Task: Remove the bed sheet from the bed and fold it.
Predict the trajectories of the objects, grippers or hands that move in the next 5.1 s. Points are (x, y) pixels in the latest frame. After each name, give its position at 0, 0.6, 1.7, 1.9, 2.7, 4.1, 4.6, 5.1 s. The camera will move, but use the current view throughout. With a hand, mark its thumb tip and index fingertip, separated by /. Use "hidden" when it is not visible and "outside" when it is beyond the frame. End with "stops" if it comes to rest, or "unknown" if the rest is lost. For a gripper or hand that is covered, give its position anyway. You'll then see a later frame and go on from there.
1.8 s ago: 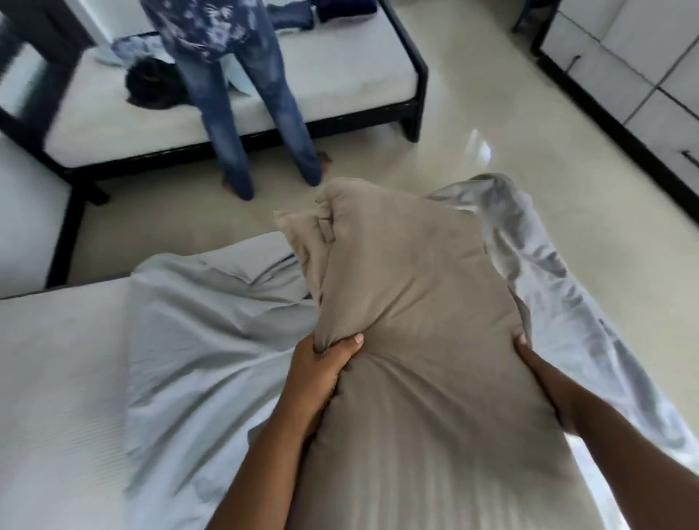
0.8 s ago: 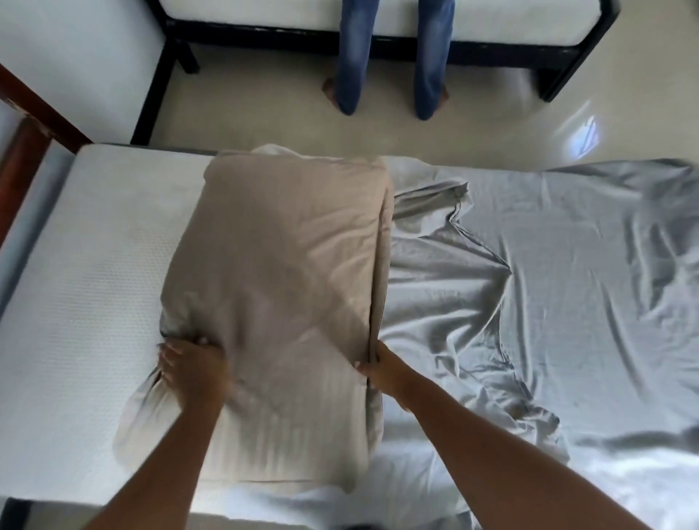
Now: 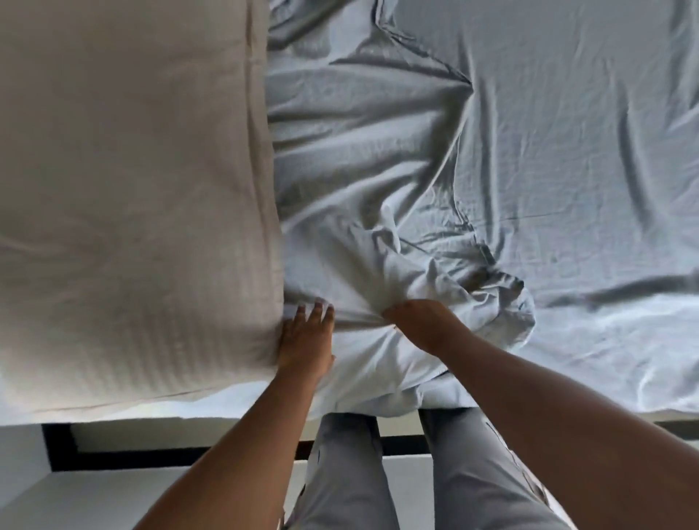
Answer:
light grey bed sheet: (470, 208) (563, 162) (514, 129) (511, 111) (618, 101) outside outside hidden
left hand: (334, 353)/(329, 302) (307, 336)/(288, 282) (355, 246)/(355, 245) (345, 222)/(345, 215) (353, 114)/(328, 118) (405, 203)/(372, 198) (568, 334)/(524, 272) (596, 325)/(569, 298)
right hand: (406, 329)/(400, 331) (520, 253)/(520, 261) (365, 296)/(355, 240) (362, 228)/(350, 215) (520, 226)/(483, 239) (569, 276)/(581, 261) (696, 268)/(651, 272) outside

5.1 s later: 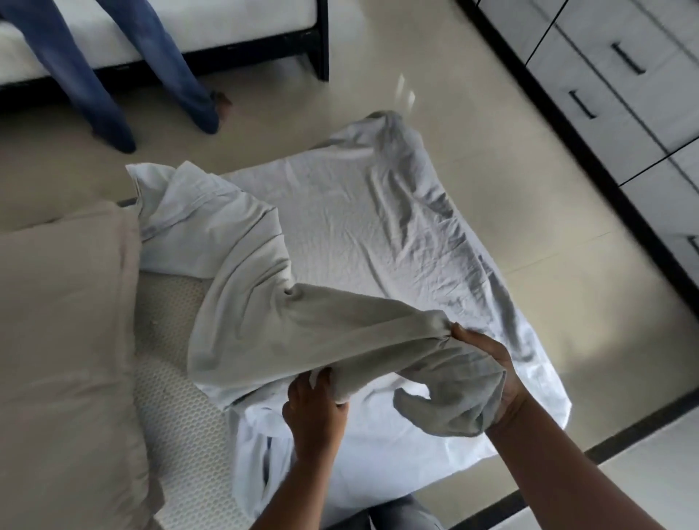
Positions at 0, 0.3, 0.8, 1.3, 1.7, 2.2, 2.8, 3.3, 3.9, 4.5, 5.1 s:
light grey bed sheet: (349, 317) (340, 319) (356, 327) (443, 345) (462, 337) (464, 350) (542, 273) (557, 283) (472, 256) (469, 183) (465, 197)
left hand: (348, 411)/(335, 396) (352, 374)/(347, 389) (350, 464)/(357, 441) (483, 477)/(464, 448) (484, 459)/(455, 429) (569, 372)/(566, 385) (630, 289)/(656, 301) (666, 344)/(674, 403) (560, 330)/(525, 342) (537, 197)/(560, 198) (531, 281)/(544, 278)
right hand: (441, 321)/(410, 322) (446, 319)/(432, 316) (586, 347)/(573, 343) outside (641, 355)/(598, 329) (600, 404)/(564, 361) (608, 322)/(567, 307) (555, 200)/(556, 195) (496, 174)/(477, 187) (467, 147)/(465, 141) (407, 37)/(394, 42)

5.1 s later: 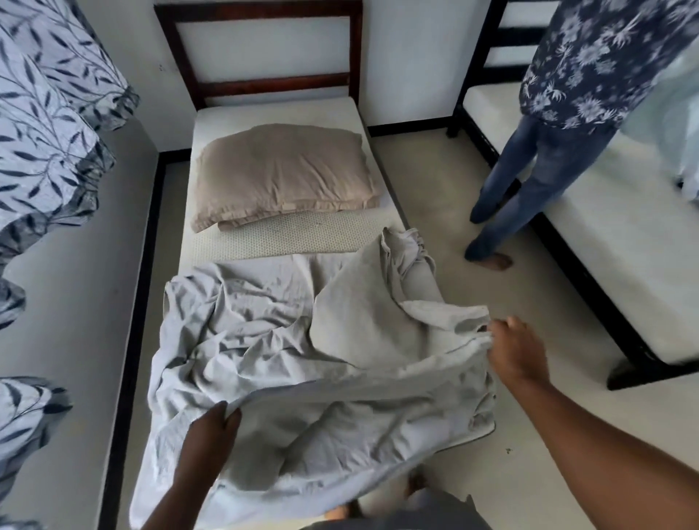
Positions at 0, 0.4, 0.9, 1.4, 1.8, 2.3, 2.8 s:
light grey bed sheet: (317, 372) (331, 360) (380, 341) (371, 352) (373, 350) (435, 324) (437, 298)
left hand: (233, 415)/(230, 427) (380, 408)/(355, 393) (486, 365)/(477, 370) (497, 408)/(486, 401) (511, 411)/(499, 406) (544, 351)/(526, 350) (505, 275)/(484, 278)
right hand: (503, 358)/(497, 346) (464, 373)/(464, 368) (516, 352)/(511, 350) (592, 366)/(589, 358) (563, 372)/(554, 365) (567, 343)/(550, 341) (521, 261)/(508, 254)

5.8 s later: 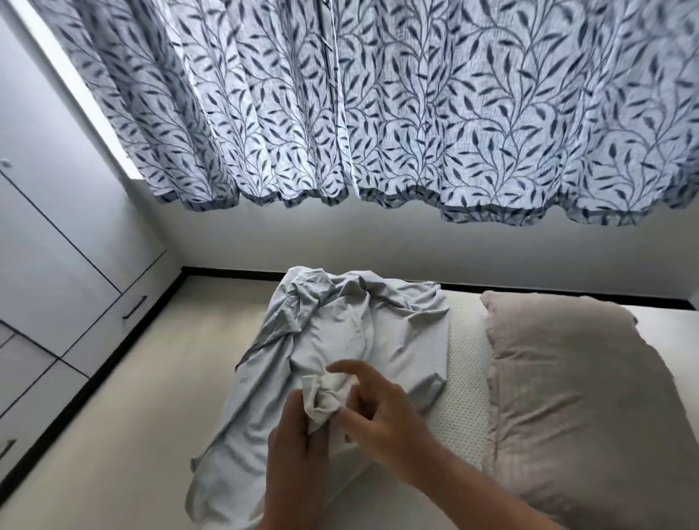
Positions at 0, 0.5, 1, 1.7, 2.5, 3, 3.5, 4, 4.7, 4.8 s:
light grey bed sheet: (322, 372) (368, 371) (408, 371) (533, 362) outside (640, 295) outside outside outside outside

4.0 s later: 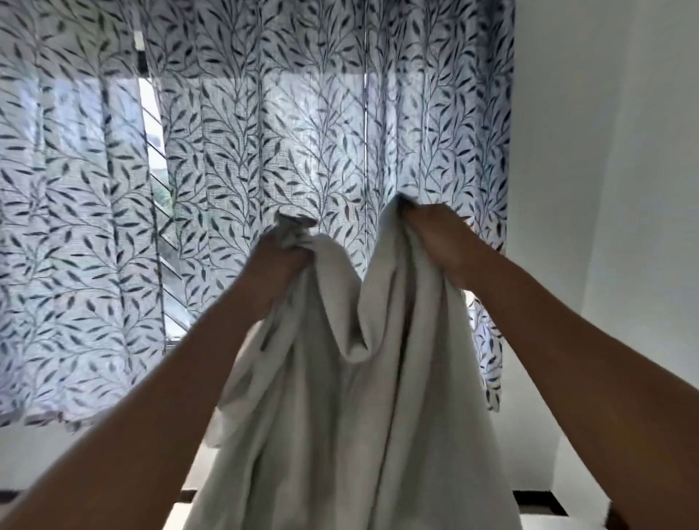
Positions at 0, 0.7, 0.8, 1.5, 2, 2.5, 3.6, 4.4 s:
light grey bed sheet: (355, 404) (347, 410) (354, 405) (398, 495) (402, 513) outside outside outside
left hand: (316, 257)/(320, 234) (322, 261)/(320, 255) (316, 261)/(317, 255) (329, 435)/(324, 420) (343, 382)/(329, 384) (364, 456)/(364, 460) (326, 420)/(334, 443) (302, 482)/(308, 476)
right hand: (399, 204)/(409, 233) (433, 363)/(437, 372) (450, 324)/(447, 324) (476, 331)/(479, 339) (409, 344)/(407, 359) (394, 408)/(398, 421) (369, 474)/(347, 478) (346, 519)/(342, 518)

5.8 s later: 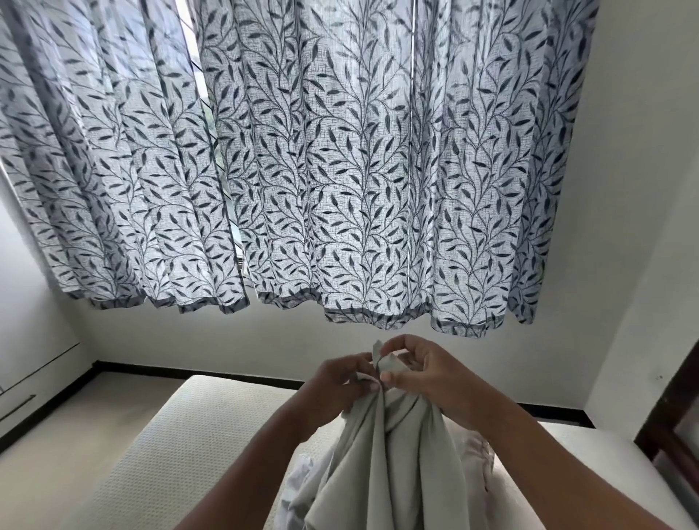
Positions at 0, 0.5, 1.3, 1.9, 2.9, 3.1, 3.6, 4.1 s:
light grey bed sheet: (388, 459) (391, 455) (381, 455) (375, 455) (364, 447) (368, 446) (375, 397) (360, 340)
left hand: (380, 385)/(376, 383) (376, 377)/(372, 377) (366, 370)/(375, 361) (360, 371)/(359, 371) (355, 358)/(353, 353) (358, 356)/(353, 333) (323, 240)/(332, 234) (179, 157)/(177, 161)
right hand: (381, 379)/(381, 358) (379, 367)/(404, 383) (376, 355)/(357, 350) (372, 360)/(365, 350) (365, 351)/(367, 337) (368, 353)/(372, 342) (410, 350)/(412, 348) (499, 308)/(515, 320)

